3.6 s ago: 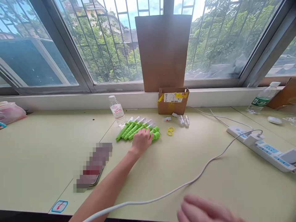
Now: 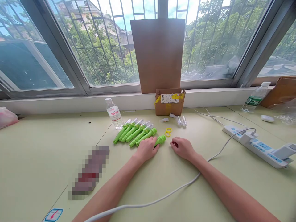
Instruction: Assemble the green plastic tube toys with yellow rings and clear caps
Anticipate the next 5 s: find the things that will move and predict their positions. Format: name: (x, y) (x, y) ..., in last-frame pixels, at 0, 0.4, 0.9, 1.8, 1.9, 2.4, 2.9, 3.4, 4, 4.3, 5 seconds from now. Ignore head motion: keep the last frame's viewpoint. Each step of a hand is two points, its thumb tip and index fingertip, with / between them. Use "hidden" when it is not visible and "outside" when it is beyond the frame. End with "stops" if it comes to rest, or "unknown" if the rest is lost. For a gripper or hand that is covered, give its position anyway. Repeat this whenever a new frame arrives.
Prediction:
yellow plastic ring: (168, 134) (168, 134) (168, 134) (171, 136) (172, 136) (174, 137) (171, 139) (171, 141) (170, 140) (170, 137) (169, 137)
left hand: (158, 145)/(155, 145) (158, 145)/(155, 145) (158, 145)/(156, 145) (158, 145)/(155, 145) (158, 145)/(155, 145) (158, 145)/(155, 145) (160, 146)/(159, 144) (162, 148)/(160, 144) (161, 146)/(160, 143) stops
right hand: (173, 143)/(175, 147) (173, 143)/(174, 147) (171, 142)/(170, 141) (170, 143)/(167, 135) (173, 140)/(169, 134) (175, 137)/(173, 135) (174, 138)/(171, 137) (173, 140)/(169, 138) (171, 140)/(168, 136) (170, 142)/(168, 135) (169, 144)/(169, 135)

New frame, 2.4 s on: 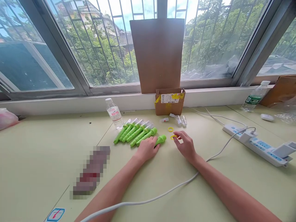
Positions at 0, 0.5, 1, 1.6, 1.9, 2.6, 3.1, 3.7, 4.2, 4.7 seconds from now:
green plastic tube: (159, 141) (162, 143) (163, 143) (163, 142) (163, 141) (163, 140) (162, 141) (162, 143) (164, 144) (164, 142)
yellow plastic ring: (174, 136) (171, 139) (172, 141) (171, 140) (170, 137) (170, 137) (170, 138) (170, 139) (169, 141) (168, 138)
left hand: (158, 145)/(156, 145) (161, 146)/(159, 144) (162, 147)/(161, 144) (161, 146)/(160, 143) (161, 144)/(160, 141) (162, 144)/(161, 140) (162, 145)/(161, 141) (163, 147)/(162, 139) (164, 149)/(168, 138) (162, 146)/(165, 136)
right hand: (175, 137)/(173, 134) (174, 138)/(171, 137) (173, 140)/(169, 138) (171, 139)/(169, 136) (170, 141)/(168, 135) (169, 144)/(169, 134) (170, 144)/(168, 136) (169, 144)/(168, 137) (170, 145)/(167, 139) (169, 144)/(170, 141)

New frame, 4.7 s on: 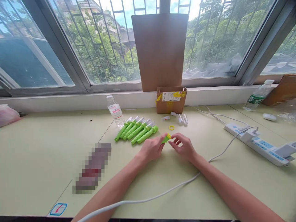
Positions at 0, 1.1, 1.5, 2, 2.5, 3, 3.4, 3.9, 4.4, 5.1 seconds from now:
green plastic tube: (165, 140) (163, 140) (162, 141) (161, 145) (160, 147) (158, 150) (158, 151) (160, 148) (165, 141) (163, 144)
left hand: (163, 144)/(166, 134) (164, 143)/(167, 134) (167, 143)/(168, 134) (169, 144)/(168, 135) (169, 146)/(166, 134) (167, 144)/(166, 133) (167, 144)/(168, 135) (168, 147)/(167, 139) (166, 141)/(161, 150) (165, 140)/(164, 150)

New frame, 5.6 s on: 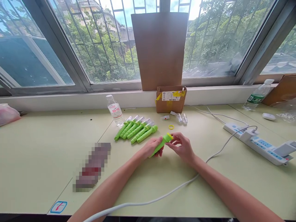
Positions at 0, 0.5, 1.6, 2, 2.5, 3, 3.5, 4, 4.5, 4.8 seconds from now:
green plastic tube: (160, 146) (161, 142) (161, 142) (165, 139) (162, 143) (161, 141) (162, 140) (160, 147) (161, 141) (162, 141)
left hand: (163, 136)/(162, 152) (169, 145)/(161, 145) (168, 145)/(162, 141) (167, 142)/(163, 144) (165, 139)/(164, 146) (168, 144)/(164, 145) (166, 140)/(164, 147) (165, 139)/(165, 148) (166, 142)/(163, 145) (167, 145)/(164, 141)

